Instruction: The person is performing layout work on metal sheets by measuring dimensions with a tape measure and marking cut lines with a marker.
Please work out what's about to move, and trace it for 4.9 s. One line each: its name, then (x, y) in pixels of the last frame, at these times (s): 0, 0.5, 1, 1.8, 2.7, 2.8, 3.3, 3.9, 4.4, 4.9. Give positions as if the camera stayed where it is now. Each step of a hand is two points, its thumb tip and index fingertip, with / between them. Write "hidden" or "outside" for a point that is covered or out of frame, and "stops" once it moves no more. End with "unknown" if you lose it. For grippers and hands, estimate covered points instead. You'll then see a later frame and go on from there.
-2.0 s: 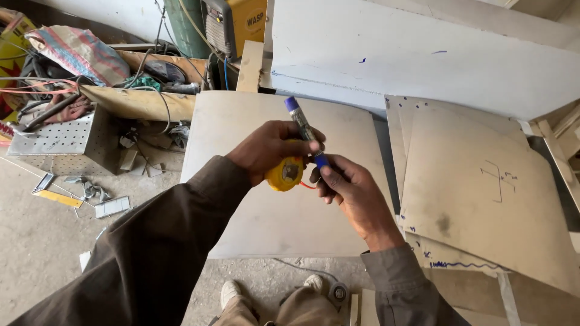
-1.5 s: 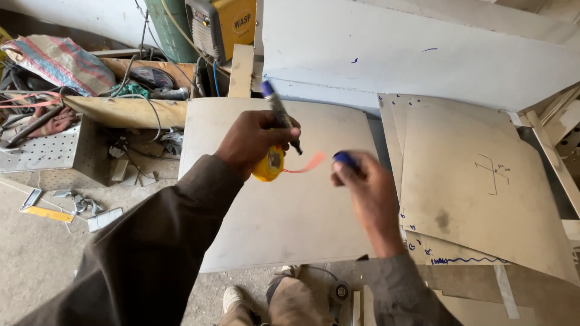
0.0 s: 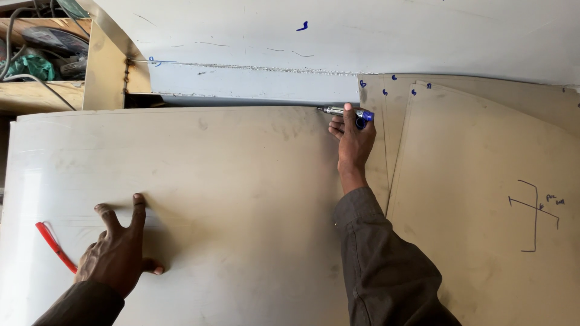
blue marker pen: (344, 112) (346, 113) (370, 122) (365, 125) outside outside outside outside outside outside
blue marker cap: (361, 123) (362, 124) (383, 133) (379, 137) outside outside outside outside outside (205, 297)
yellow tape measure with red strap: (71, 266) (71, 266) (73, 263) (72, 264) (61, 267) (59, 267) hidden hidden hidden (53, 282)
left hand: (159, 269)/(137, 196) (160, 269)/(138, 196) (161, 268)/(138, 197) (162, 268)/(139, 197) (160, 269)/(132, 197) (160, 271)/(131, 197) (160, 273)/(133, 199) (159, 272)/(132, 197) (160, 273)/(132, 198) (120, 307)/(101, 254)
right hand: (350, 105)/(347, 111) (353, 107)/(349, 111) (375, 115)/(370, 120) (367, 120)/(364, 123) outside outside outside outside outside outside

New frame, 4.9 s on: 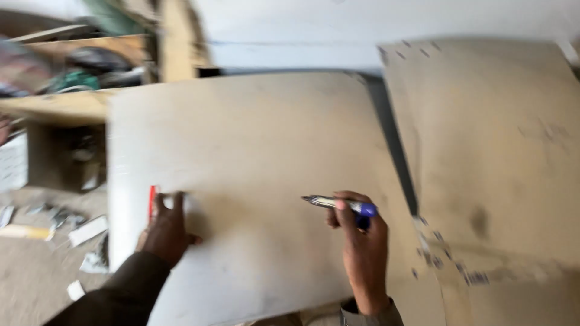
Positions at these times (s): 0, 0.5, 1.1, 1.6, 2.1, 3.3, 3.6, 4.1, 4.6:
blue marker pen: (339, 204) (111, 77) (87, 85) (104, 68) (113, 69) outside outside outside outside
blue marker cap: (290, 197) (126, 74) (97, 79) (114, 66) (121, 66) outside (89, 325) outside outside
yellow tape measure with red strap: (150, 217) (139, 278) (151, 278) (149, 278) (146, 279) outside outside outside outside
left hand: (201, 242)/(183, 196) (164, 247)/(151, 203) (177, 236)/(157, 201) (179, 239)/(157, 201) (174, 240)/(155, 201) outside outside outside outside
right hand: (339, 204)/(333, 201) (100, 76)/(113, 82) (72, 84)/(88, 88) (88, 68)/(104, 71) (96, 68)/(118, 73) outside outside outside outside

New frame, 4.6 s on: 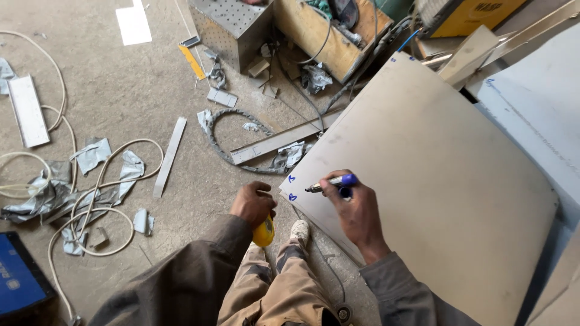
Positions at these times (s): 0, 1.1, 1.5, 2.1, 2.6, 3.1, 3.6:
blue marker pen: (331, 184) (516, 218) (518, 227) (523, 234) (542, 230) (523, 226) (476, 207)
blue marker cap: (345, 193) outside outside outside outside outside (517, 222)
yellow tape measure with red strap: (264, 232) (469, 238) (454, 234) hidden hidden (470, 189) (443, 164)
left hand: (277, 204)/(273, 188) (549, 213)/(524, 218) (533, 247)/(521, 233) (517, 247)/(517, 234) (534, 245)/(531, 239) (512, 233)/(509, 228) (466, 213)/(465, 210)
right hand: (321, 181)/(323, 182) outside outside outside outside (579, 243)/(574, 237) (517, 222)/(514, 215)

